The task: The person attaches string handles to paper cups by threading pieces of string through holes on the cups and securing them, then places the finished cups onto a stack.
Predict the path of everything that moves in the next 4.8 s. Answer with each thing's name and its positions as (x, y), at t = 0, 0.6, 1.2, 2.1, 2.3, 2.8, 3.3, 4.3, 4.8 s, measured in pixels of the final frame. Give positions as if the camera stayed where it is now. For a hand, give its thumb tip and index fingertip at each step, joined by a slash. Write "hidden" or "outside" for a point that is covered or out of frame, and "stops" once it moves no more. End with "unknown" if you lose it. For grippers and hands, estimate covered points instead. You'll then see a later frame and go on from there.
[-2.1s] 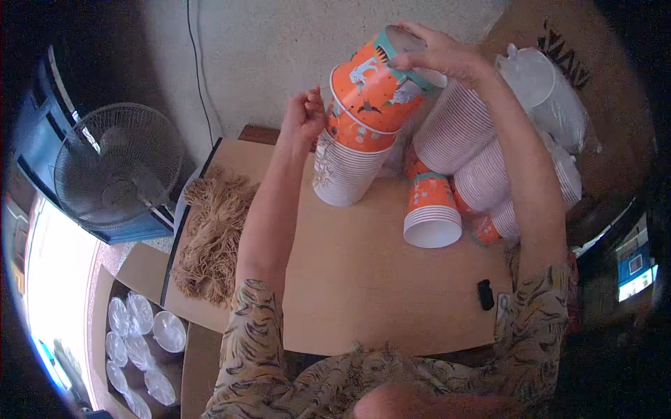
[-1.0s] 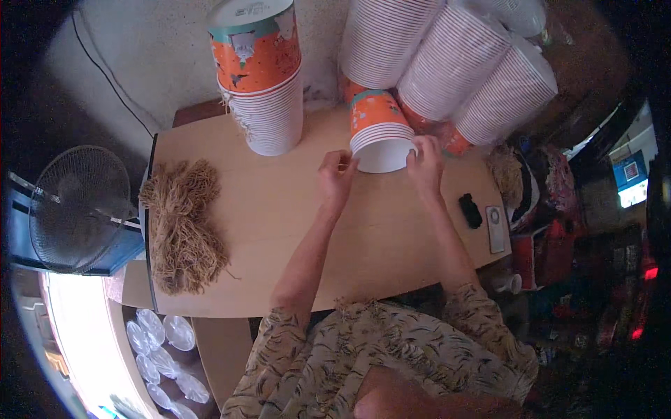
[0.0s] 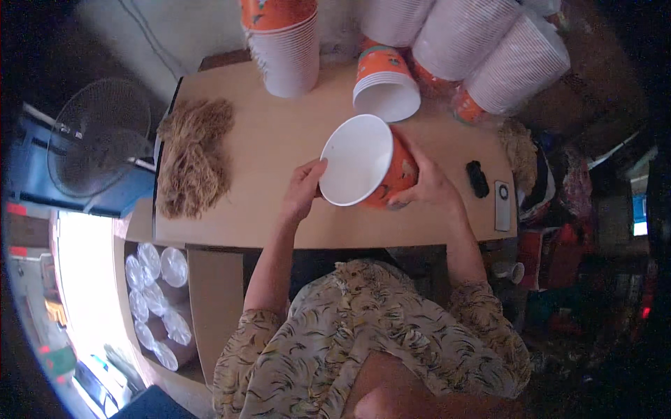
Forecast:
orange paper cup with white interior: (369, 163) (326, 187) (325, 185) (322, 182) (312, 162) (315, 150) stops
piece of tan twine: hidden hidden hidden hidden hidden hidden (231, 194) (305, 216) (310, 218)
left hand: (323, 161)/(333, 166) (288, 200)/(299, 193) (299, 205)/(301, 192) (303, 200)/(305, 188) (311, 198)/(315, 190) (236, 211)/(235, 201) (243, 214)/(242, 209) (316, 212)/(309, 197) (332, 219)/(334, 228)
right hand: (389, 203)/(395, 130) (328, 217)/(337, 155) (324, 212)/(336, 152) (322, 211)/(331, 197) (356, 180)/(367, 180) (339, 202)/(338, 195) (328, 217)/(326, 211) (347, 219)/(346, 218) (345, 228)/(344, 223)

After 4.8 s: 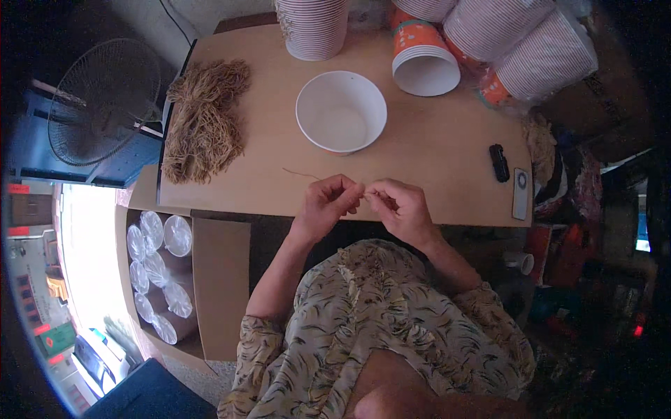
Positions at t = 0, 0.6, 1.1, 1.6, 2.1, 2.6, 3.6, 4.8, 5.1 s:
orange paper cup with white interior: (341, 112) (341, 112) (333, 120) (342, 152) (347, 151) (351, 149) (328, 120) (318, 114) (308, 115)
piece of tan twine: (333, 183) (371, 181) (390, 159) (355, 181) (357, 186) (360, 185) (353, 145) (351, 165) (342, 158)
left hand: (358, 186)/(358, 196) (360, 187)/(360, 181) (315, 166)/(320, 156) (324, 203)/(330, 191) (330, 204)/(336, 192) (332, 202)/(339, 190) (341, 164)/(345, 145) (318, 158)/(328, 145) (305, 161)/(319, 143)
right hand: (371, 197)/(370, 191) (393, 185)/(390, 183) (397, 161)/(397, 155) (357, 183)/(361, 181) (361, 183)/(362, 184) (365, 185)/(365, 182) (369, 158)/(353, 148) (369, 181)/(373, 179) (356, 182)/(360, 177)

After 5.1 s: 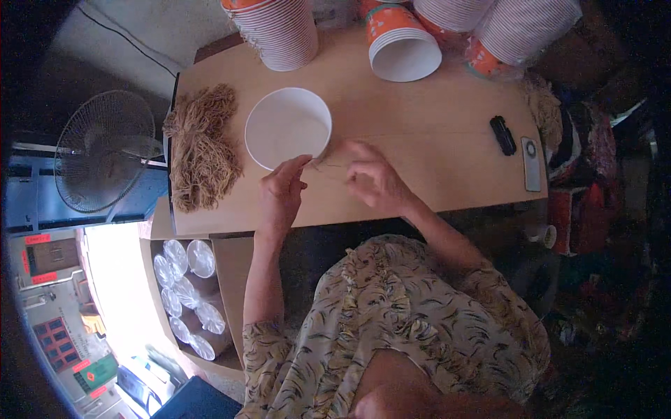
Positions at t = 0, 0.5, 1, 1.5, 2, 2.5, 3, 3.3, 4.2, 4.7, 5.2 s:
piece of tan twine: (333, 164) (331, 165) (340, 155) (338, 142) (340, 147) (333, 152) stops
left hand: (297, 174)/(307, 155) (293, 170)/(301, 150) (329, 145)/(338, 138) (324, 148)/(334, 159) (330, 157)/(338, 154) (326, 163)/(329, 157) (324, 165)/(320, 155) (316, 160)/(320, 156) (326, 157)/(329, 154) (331, 160)/(333, 156) (322, 158)/(330, 158)
right hand: (352, 185)/(355, 179) (351, 178)/(355, 179) (358, 158)/(357, 153) (350, 137)/(349, 139) (345, 137)/(347, 140) (332, 142)/(333, 147) (331, 151)/(334, 153) (340, 141)/(340, 143) (334, 154)/(337, 160) (342, 140)/(347, 157) (340, 157)/(339, 153)

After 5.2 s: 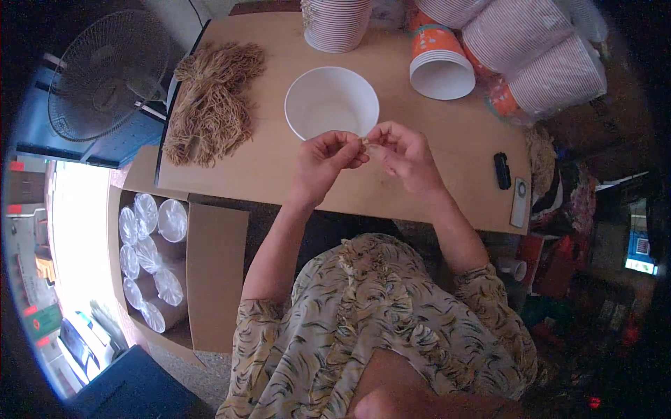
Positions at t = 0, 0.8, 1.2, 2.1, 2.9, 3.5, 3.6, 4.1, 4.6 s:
orange paper cup with white interior: (331, 106) (331, 106) (331, 106) (331, 106) (331, 106) (331, 106) (331, 106) (331, 106) (342, 117)
piece of tan twine: (366, 142) (364, 143) (369, 146) (365, 149) (367, 148) (370, 143) (364, 145) (378, 155) (391, 147)
left hand: (355, 141)/(360, 144) (363, 145)/(364, 144) (363, 146)/(365, 148) (359, 151)/(358, 148) (360, 151)/(359, 150) (358, 148)/(358, 148) (359, 149)/(361, 144) (366, 164)/(367, 156) (355, 160)/(358, 153)
right hand: (373, 145)/(371, 142) (371, 139)/(371, 143) (380, 128)/(374, 137) (369, 150)/(368, 149) (374, 144)/(370, 148) (383, 129)/(379, 137) (381, 131)/(377, 135) (389, 157)/(392, 159) (433, 140)/(432, 139)

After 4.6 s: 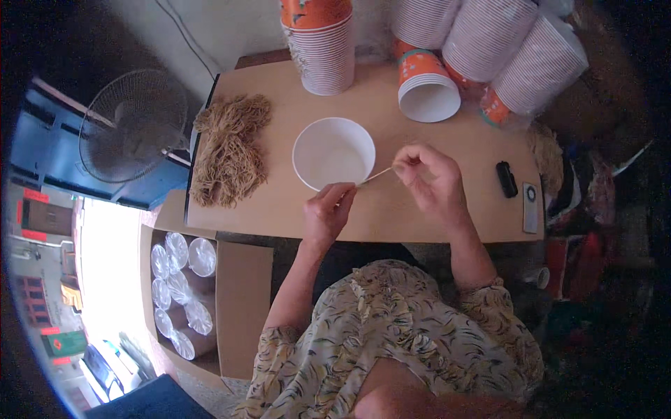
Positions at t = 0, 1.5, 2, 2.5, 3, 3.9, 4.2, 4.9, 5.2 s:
orange paper cup with white interior: (333, 155) (311, 146) (311, 146) (311, 146) (311, 146) (311, 146) (311, 146) (313, 172) (322, 174)
piece of tan twine: (376, 175) (361, 152) (368, 149) (356, 150) (349, 159) (349, 161) (355, 125) (303, 156) (325, 168)
left hand: (352, 191)/(353, 185) (388, 179)/(385, 172) (391, 166)/(391, 165) (361, 163)/(351, 142) (326, 152)/(308, 133) (339, 189)/(333, 172) (285, 170)/(286, 157) (304, 214)/(308, 205) (310, 219)/(312, 210)
right hand: (403, 163)/(403, 162) (574, 352)/(582, 337) (451, 130)/(433, 122) (380, 157)/(364, 156) (382, 177)/(380, 177) (362, 194)/(359, 192) (371, 126)/(370, 123) (313, 183)/(316, 181) (328, 197)/(334, 196)

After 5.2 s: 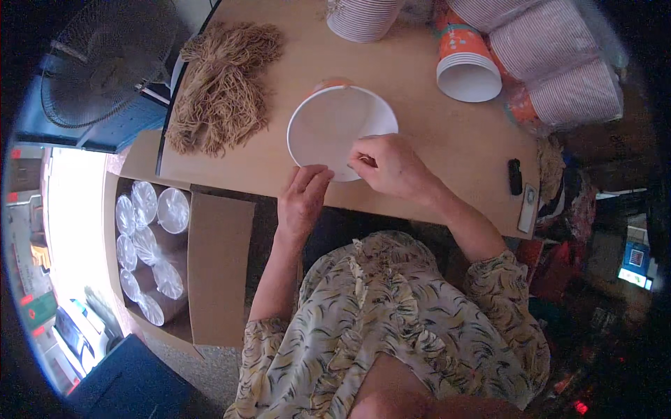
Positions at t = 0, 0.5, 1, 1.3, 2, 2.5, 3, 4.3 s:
piece of tan twine: (356, 126) (346, 119) (336, 120) stops

